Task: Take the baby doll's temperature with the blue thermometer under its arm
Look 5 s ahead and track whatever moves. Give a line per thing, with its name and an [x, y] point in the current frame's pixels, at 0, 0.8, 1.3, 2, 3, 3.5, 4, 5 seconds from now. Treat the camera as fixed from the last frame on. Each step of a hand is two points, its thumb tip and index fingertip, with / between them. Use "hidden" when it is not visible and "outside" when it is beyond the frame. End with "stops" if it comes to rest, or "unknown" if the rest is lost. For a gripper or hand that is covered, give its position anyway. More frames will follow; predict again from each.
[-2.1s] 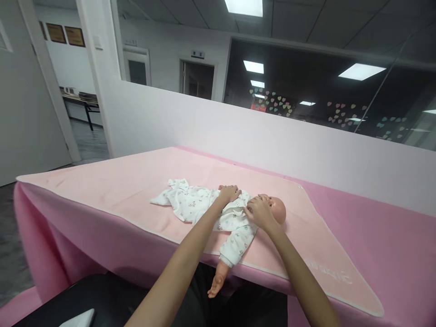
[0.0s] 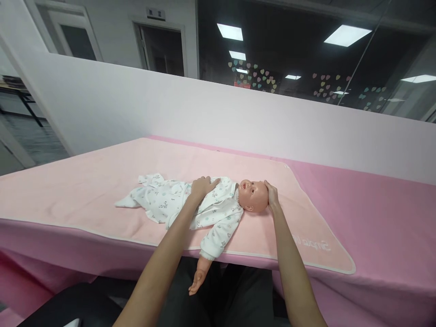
left hand: [219, 179]/[210, 183] [219, 179]/[210, 183] [219, 179]/[210, 183] [217, 178]/[211, 182] [224, 185]/[227, 184] [219, 178]/[224, 179] [222, 179]/[226, 180] [234, 193]/[237, 190]
right hand: [263, 180]/[261, 186] [265, 181]/[262, 182] [263, 181]/[260, 180] [262, 182]/[259, 186] [263, 183]/[259, 186] [236, 187]/[232, 187] [236, 180]/[234, 184] [275, 221]/[272, 224]

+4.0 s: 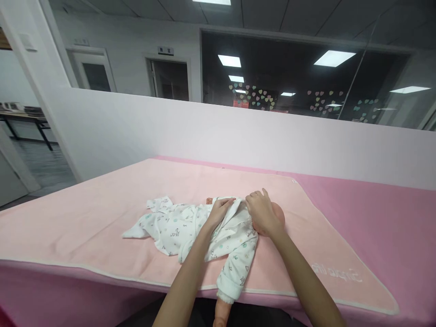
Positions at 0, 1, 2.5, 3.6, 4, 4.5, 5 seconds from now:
left hand: [235, 200]/[238, 200] [248, 215]/[250, 211] [241, 214]/[242, 212] [239, 217]/[241, 213] [238, 217]/[239, 207] stops
right hand: [250, 201]/[247, 205] [297, 246]/[293, 249] [241, 217]/[237, 211] [243, 215]/[238, 215] [243, 218]/[236, 215] [240, 220]/[236, 216] [238, 219]/[236, 216]

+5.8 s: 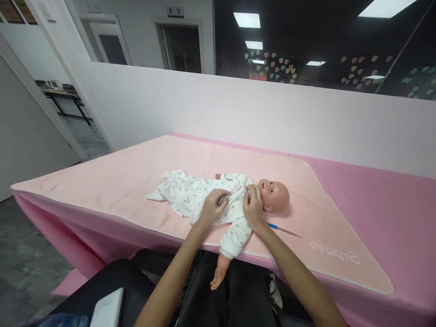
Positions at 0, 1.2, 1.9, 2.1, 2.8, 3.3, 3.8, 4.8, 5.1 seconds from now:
left hand: [227, 198]/[231, 195] [230, 200]/[232, 197] [230, 201]/[231, 198] [228, 199]/[230, 201] [230, 201]/[230, 198] [209, 202]/[213, 201] [200, 198]/[208, 196] [214, 206]/[217, 201] [214, 203]/[216, 200]
right hand: [247, 193]/[243, 189] [236, 196]/[234, 198] [237, 197]/[235, 200] [236, 197]/[234, 200] [236, 196]/[234, 199] [224, 203]/[220, 202] [221, 203]/[218, 203] [222, 200]/[221, 201] [221, 200]/[221, 202]

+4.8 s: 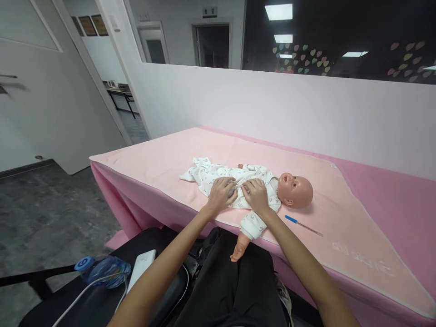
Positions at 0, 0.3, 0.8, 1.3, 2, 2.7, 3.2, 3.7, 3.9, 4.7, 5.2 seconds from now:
blue-tipped glass thermometer: [303, 225] [303, 225] [303, 225] [303, 225] [303, 225] [306, 220] [358, 197] [317, 197] [332, 194] [351, 188] [323, 216]
left hand: [235, 191]/[238, 187] [235, 188]/[237, 186] [231, 188]/[232, 192] [221, 182]/[221, 183] [234, 187]/[236, 183] [231, 186]/[235, 184] stops
right hand: [243, 186]/[242, 187] [242, 186]/[242, 188] [241, 187]/[242, 189] [244, 185]/[244, 188] [290, 214]/[287, 209] [308, 210]/[309, 217] [335, 197]/[330, 194] [327, 185]/[320, 191] [303, 198]/[301, 202] [334, 186]/[325, 181] [329, 198]/[321, 207]

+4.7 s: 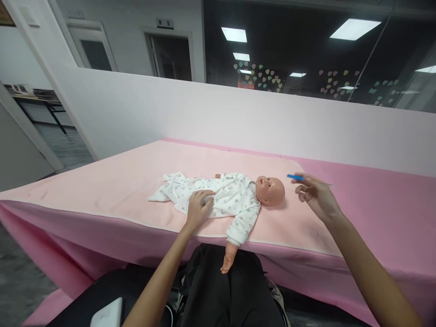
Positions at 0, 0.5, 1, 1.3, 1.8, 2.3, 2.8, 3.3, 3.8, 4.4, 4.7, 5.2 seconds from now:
blue-tipped glass thermometer: [309, 181] [294, 207] [302, 180] [275, 187] [284, 189] [279, 207] [266, 209] [312, 193] [291, 201] [283, 213] [280, 209] [283, 222]
right hand: [298, 181]/[291, 178] [297, 192]/[292, 200] [283, 174]/[283, 187] [277, 171]/[274, 177] [290, 169]/[289, 175] [284, 185]/[283, 191] [268, 184]/[270, 194] [284, 176]/[283, 203] [270, 193]/[268, 212] [284, 191]/[286, 195] [282, 192]/[282, 195] [286, 202]/[286, 208]

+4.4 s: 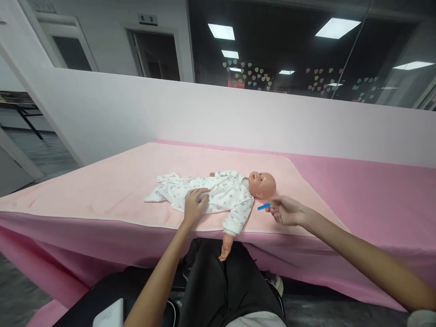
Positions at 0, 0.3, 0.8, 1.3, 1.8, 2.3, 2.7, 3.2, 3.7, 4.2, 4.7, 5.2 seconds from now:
blue-tipped glass thermometer: [272, 204] [270, 201] [273, 212] [272, 209] [268, 213] [267, 212] stops
left hand: [206, 197]/[210, 193] [206, 197]/[210, 193] [206, 196]/[210, 193] [206, 196]/[209, 192] [207, 195]/[209, 192] [236, 187]/[237, 179] [236, 187]/[238, 185] [237, 188]/[238, 187] [236, 187]/[238, 186] [238, 187]/[237, 186] [223, 193]/[226, 189] [226, 191]/[227, 192]
right hand: [274, 185]/[275, 189] [271, 186]/[271, 189] [275, 195]/[275, 200] [266, 208]/[265, 208] [265, 223]/[261, 212] [247, 187]/[239, 183] [242, 188]/[233, 181] [243, 189]/[236, 183] [242, 187]/[236, 182] [243, 185]/[237, 182] [245, 186]/[238, 182] [230, 194]/[225, 190]

